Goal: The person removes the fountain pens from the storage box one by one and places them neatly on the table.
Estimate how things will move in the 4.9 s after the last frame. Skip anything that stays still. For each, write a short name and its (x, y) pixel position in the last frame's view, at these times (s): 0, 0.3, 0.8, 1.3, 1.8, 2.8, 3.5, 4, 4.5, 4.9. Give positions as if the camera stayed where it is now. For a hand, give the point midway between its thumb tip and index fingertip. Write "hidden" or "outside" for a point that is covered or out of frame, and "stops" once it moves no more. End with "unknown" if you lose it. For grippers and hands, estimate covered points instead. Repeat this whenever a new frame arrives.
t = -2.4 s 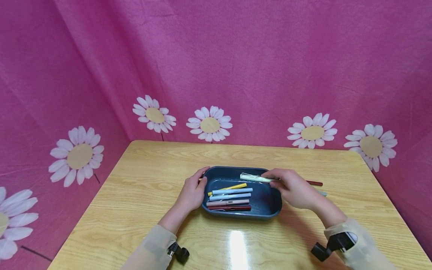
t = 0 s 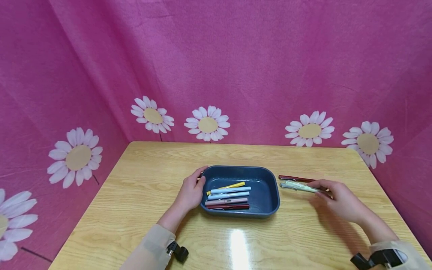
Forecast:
pale green fountain pen: (304, 187) (304, 192) (301, 194) (302, 194) (296, 193) stops
right hand: (310, 188) (307, 191) (304, 194) (304, 193) (302, 188) (277, 178) (259, 175) (246, 179) (240, 184) (235, 182)

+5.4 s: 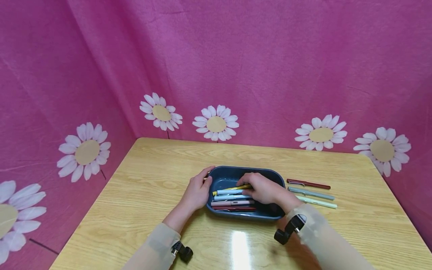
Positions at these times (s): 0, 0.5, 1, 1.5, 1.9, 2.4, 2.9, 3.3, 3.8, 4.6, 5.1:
yellow fountain pen: (232, 189) (232, 189) (233, 188) (234, 187) (235, 184) (239, 180) (248, 178) (259, 178) (279, 181) (307, 190) (321, 196)
right hand: (241, 187) (241, 187) (241, 188) (242, 185) (243, 183) (245, 179) (252, 177) (263, 177) (281, 181) (305, 189) (317, 194)

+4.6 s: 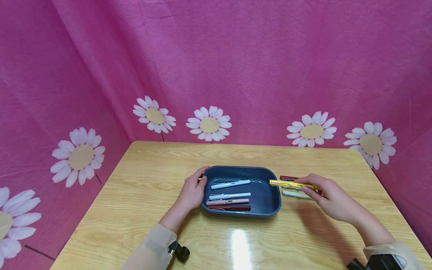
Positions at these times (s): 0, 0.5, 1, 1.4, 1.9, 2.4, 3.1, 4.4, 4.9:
yellow fountain pen: (293, 184) (307, 189) (307, 198) (306, 202) stops
right hand: (296, 185) (309, 189) (310, 196) (307, 200) (307, 201) (308, 202) (291, 187) (244, 175) (236, 177)

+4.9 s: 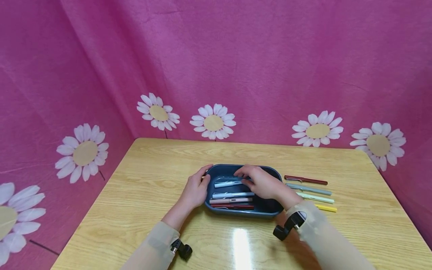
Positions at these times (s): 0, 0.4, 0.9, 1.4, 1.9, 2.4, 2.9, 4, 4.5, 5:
light blue fountain pen: (234, 183) (233, 183) (234, 183) (233, 183) (233, 179) (234, 179) (239, 178) (266, 180) (282, 186) (294, 192)
right hand: (240, 176) (237, 179) (240, 183) (238, 180) (241, 178) (243, 178) (247, 177) (272, 180) (286, 186) (297, 191)

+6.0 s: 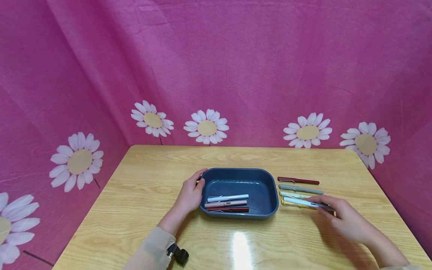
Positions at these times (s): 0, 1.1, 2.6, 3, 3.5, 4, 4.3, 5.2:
light blue fountain pen: (307, 203) (306, 214) (305, 215) (304, 215) (303, 212) (303, 211) (313, 212) (313, 212)
right hand: (310, 202) (308, 213) (305, 213) (304, 213) (303, 212) (301, 208) (296, 198) (265, 184)

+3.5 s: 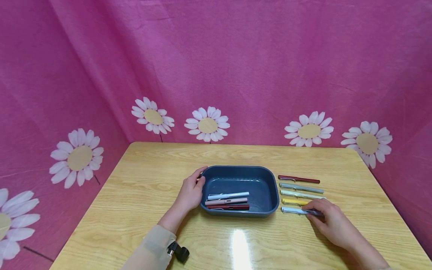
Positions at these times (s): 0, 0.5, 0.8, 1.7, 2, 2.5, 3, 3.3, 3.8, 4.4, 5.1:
light blue fountain pen: (304, 211) (304, 210) (315, 211) stops
right hand: (303, 210) (301, 207) (296, 197) (266, 182) (257, 182) (245, 184) (239, 184) (234, 185) (231, 188) stops

